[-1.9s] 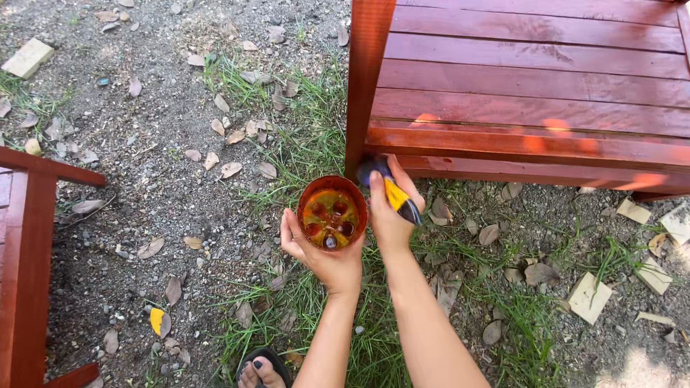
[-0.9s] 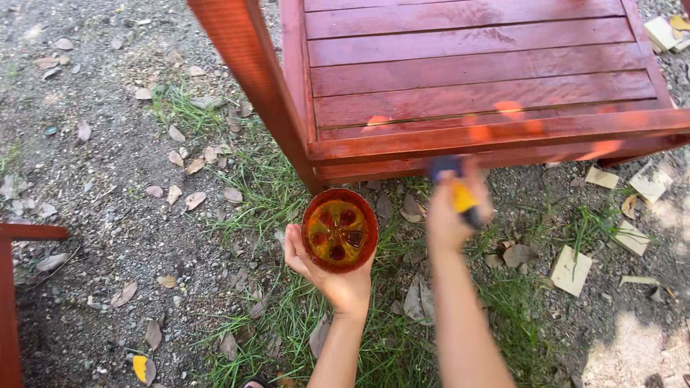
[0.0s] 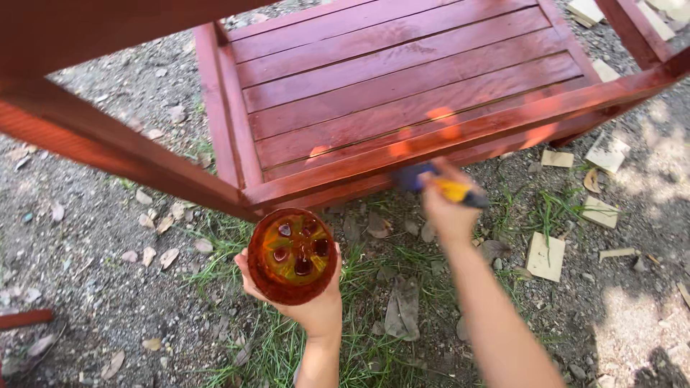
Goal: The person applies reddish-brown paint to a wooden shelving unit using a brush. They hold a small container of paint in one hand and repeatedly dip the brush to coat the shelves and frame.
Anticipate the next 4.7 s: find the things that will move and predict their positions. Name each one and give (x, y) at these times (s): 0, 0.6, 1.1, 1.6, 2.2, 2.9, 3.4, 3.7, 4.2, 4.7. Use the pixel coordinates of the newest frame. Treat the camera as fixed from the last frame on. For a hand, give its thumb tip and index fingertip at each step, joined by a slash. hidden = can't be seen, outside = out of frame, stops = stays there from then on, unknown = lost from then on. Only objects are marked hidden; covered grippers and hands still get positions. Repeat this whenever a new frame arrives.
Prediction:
round plastic paint container: (292, 255) (387, 252) (415, 242) (434, 240) (427, 238) (435, 240) (421, 236) (411, 237) (415, 236) (425, 238)
paintbrush with yellow and black handle: (442, 186) (483, 179) (516, 176) (578, 163) (550, 145) (588, 155) (522, 197) (623, 172) (595, 173) (605, 169)
left hand: (337, 251)/(241, 259) (421, 269)/(346, 236) (445, 263)/(379, 222) (458, 263)/(402, 216) (452, 258)/(399, 213) (462, 264)/(406, 216) (452, 258)/(390, 215) (444, 256)/(377, 213) (444, 258)/(385, 214) (456, 259)/(394, 214)
right hand: (426, 180)/(437, 168) (470, 170)/(474, 158) (512, 159)/(516, 156) (569, 146)/(578, 133) (553, 151)/(550, 128) (571, 146)/(589, 129) (514, 178)/(527, 168) (634, 146)/(645, 146) (611, 147)/(621, 145) (612, 145)/(622, 143)

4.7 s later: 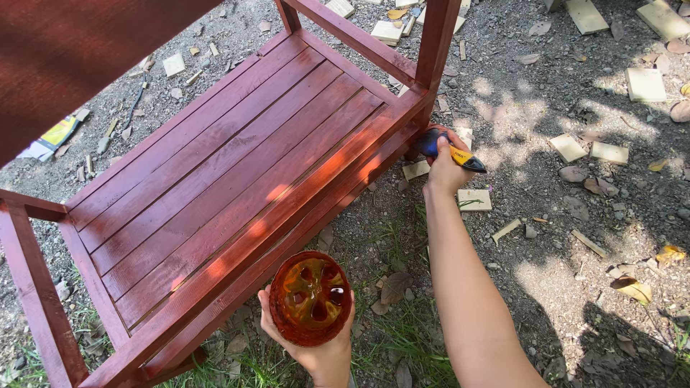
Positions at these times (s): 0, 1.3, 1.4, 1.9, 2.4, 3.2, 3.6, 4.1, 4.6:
round plastic paint container: (309, 299) (229, 357) (228, 362) (203, 366) (222, 354) outside outside outside outside
paintbrush with yellow and black handle: (448, 151) (394, 195) (372, 217) (253, 330) (208, 383) (244, 333) (247, 330) (239, 331) (210, 354)
left hand: (353, 300)/(263, 294) (276, 346)/(167, 367) (275, 355)/(166, 378) (235, 359)/outside (246, 359)/(175, 373) outside outside outside outside
right hand: (440, 131)/(448, 124) (386, 176)/(395, 168) (361, 201)/(370, 191) (229, 330)/(223, 319) outside/(181, 384) (246, 333)/(222, 342) (252, 332)/(228, 345) (238, 334)/(216, 348) (219, 353)/(197, 363)

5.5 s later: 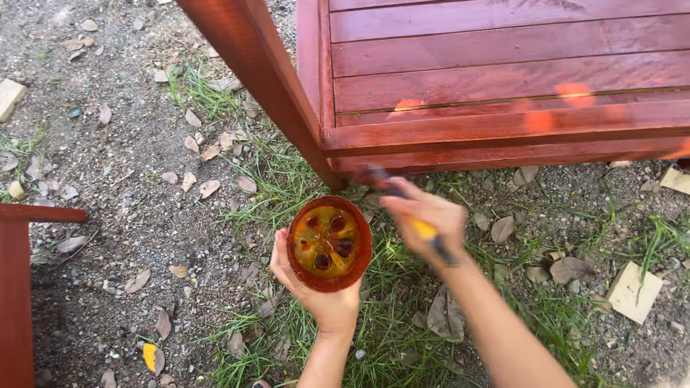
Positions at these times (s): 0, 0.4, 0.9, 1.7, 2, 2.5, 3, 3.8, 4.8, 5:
round plastic paint container: (329, 244) (332, 245) (314, 245) (306, 250) (303, 248) (361, 225) (393, 228) (396, 233) (437, 231) (457, 236)
paintbrush with yellow and black handle: (411, 213) (530, 228) (383, 242) (473, 236) (476, 236) (513, 231) (514, 228) (589, 228) (574, 228) outside
left hand: (364, 257)/(279, 236) (363, 260)/(285, 233) (366, 244)/(276, 230) (361, 253)/(292, 236) (362, 252)/(288, 232) (401, 244)/(316, 210) (434, 253)/(357, 203) (438, 254)/(365, 208) (475, 260)/(410, 199) (490, 265)/(434, 201)
right hand: (388, 205)/(385, 198) (525, 208)/(535, 208) (381, 234)/(387, 223) (477, 218)/(480, 218) (480, 219)/(481, 215) (517, 214)/(525, 212) (520, 213)/(520, 207) (602, 211)/(609, 212) (585, 208)/(592, 204) outside

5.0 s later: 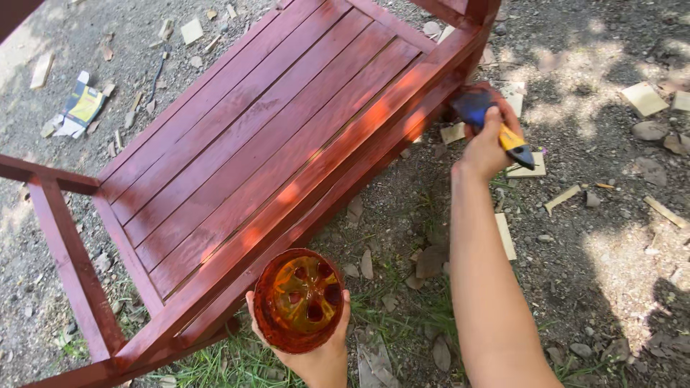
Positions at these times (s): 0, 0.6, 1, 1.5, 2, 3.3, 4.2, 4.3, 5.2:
round plastic paint container: (298, 300) (322, 268) (345, 259) (338, 263) (330, 256) (308, 274) (221, 274) (215, 270) (200, 222)
paintbrush with yellow and black handle: (495, 128) (495, 126) (391, 221) (480, 134) (535, 91) (522, 105) outside (391, 36) (191, 209)
left hand: (347, 296)/(255, 292) (373, 271)/(281, 255) (397, 265)/(303, 241) (387, 267)/(292, 248) (382, 257)/(288, 238) (355, 279)/(244, 272) (276, 296)/(150, 271) (267, 291)/(141, 263) (269, 245)/(119, 223)
right hand: (491, 103)/(499, 97) (499, 97)/(502, 92) (382, 197)/(382, 186) (479, 105)/(483, 95) (526, 70)/(548, 49) (503, 84)/(533, 57) outside (365, 47)/(388, 25) (184, 248)/(195, 201)

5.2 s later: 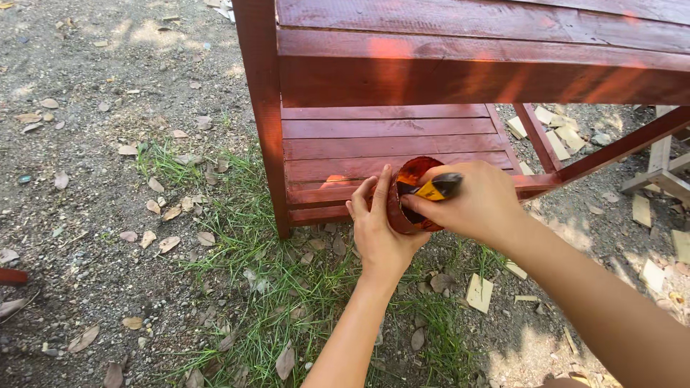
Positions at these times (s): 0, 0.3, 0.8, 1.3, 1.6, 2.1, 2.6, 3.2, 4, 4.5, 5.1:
round plastic paint container: (416, 195) (455, 179) (471, 167) (481, 143) (491, 139) (487, 138) (484, 131) (475, 119) (463, 153) (467, 146) (445, 144)
paintbrush with yellow and black handle: (429, 190) (469, 184) (559, 178) (605, 185) (550, 153) (542, 147) (556, 150) (537, 148) hidden hidden hidden
left hand: (427, 229)/(387, 167) (464, 218)/(428, 150) (481, 201)/(444, 139) (486, 174)/(458, 128) (489, 167)/(467, 116) (488, 176)/(460, 115) (485, 169)/(455, 108) (481, 158)/(442, 98) (475, 182)/(444, 140) (477, 163)/(454, 130) (463, 152)/(452, 141)
right hand: (413, 203)/(426, 186) (461, 201)/(462, 178) (551, 179)/(557, 157) (606, 199)/(610, 182) (547, 155)/(548, 148) (540, 150)/(541, 144) (554, 158)/(552, 151) (553, 156)/(535, 152) (486, 136)/(494, 136) (482, 92)/(484, 90) (467, 97)/(468, 95)

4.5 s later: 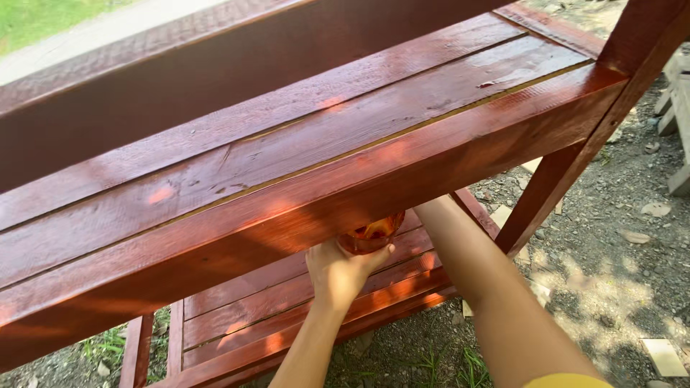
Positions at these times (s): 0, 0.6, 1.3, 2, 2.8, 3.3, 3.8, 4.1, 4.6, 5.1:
round plastic paint container: (371, 231) (349, 236) (353, 228) (350, 231) (340, 232) (328, 233) (320, 235) (305, 250) (269, 285) (264, 290)
paintbrush with yellow and black handle: hidden hidden hidden hidden (473, 186) (478, 186) (483, 185) (512, 195) (399, 246) (285, 282)
left hand: (390, 247)/(350, 217) (373, 237)/(360, 227) (374, 227)/(346, 215) (371, 227)/(355, 220) (363, 265)/(320, 216) (349, 253)/(302, 209) (341, 277)/(290, 218) (321, 297)/(283, 232) (275, 322)/(237, 258) (277, 334)/(237, 265)
right hand: (387, 154)/(391, 150) (383, 161)/(385, 158) (386, 149)/(389, 146) (393, 148)/(393, 143) (476, 191)/(475, 181) (396, 131)/(401, 115) (488, 198)/(484, 184) (514, 200)/(519, 188) (424, 237)/(416, 235) (271, 292)/(283, 272)

